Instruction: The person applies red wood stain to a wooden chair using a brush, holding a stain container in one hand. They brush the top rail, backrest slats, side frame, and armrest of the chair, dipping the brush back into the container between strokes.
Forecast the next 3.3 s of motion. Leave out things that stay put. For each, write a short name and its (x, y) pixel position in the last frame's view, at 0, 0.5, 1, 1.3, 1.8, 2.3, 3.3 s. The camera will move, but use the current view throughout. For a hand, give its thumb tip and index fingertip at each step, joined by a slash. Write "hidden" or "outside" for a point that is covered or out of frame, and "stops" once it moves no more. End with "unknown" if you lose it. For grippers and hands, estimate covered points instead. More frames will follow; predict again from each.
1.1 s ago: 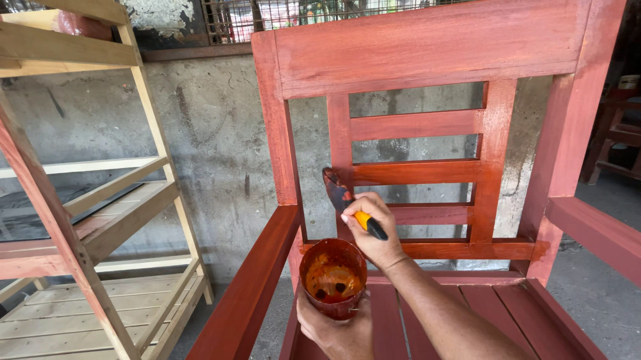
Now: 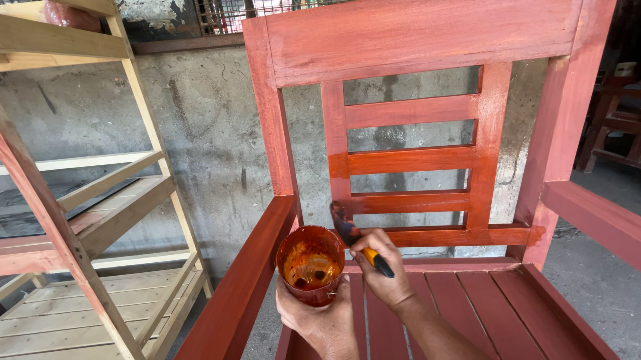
paintbrush with yellow and black handle: (360, 241) (488, 231) (419, 242) (459, 231) (453, 232) (414, 235) (532, 158)
round red stain container: (311, 264) (322, 264) (326, 263) (330, 263) stops
left hand: (350, 284)/(286, 278) (356, 283)/(291, 276) (358, 282)/(295, 271) stops
right hand: (348, 251)/(354, 247) (482, 235)/(490, 231) (419, 250)/(418, 245) (459, 246)/(449, 240) (462, 244)/(450, 238) (422, 249)/(411, 244) (529, 162)/(525, 166)

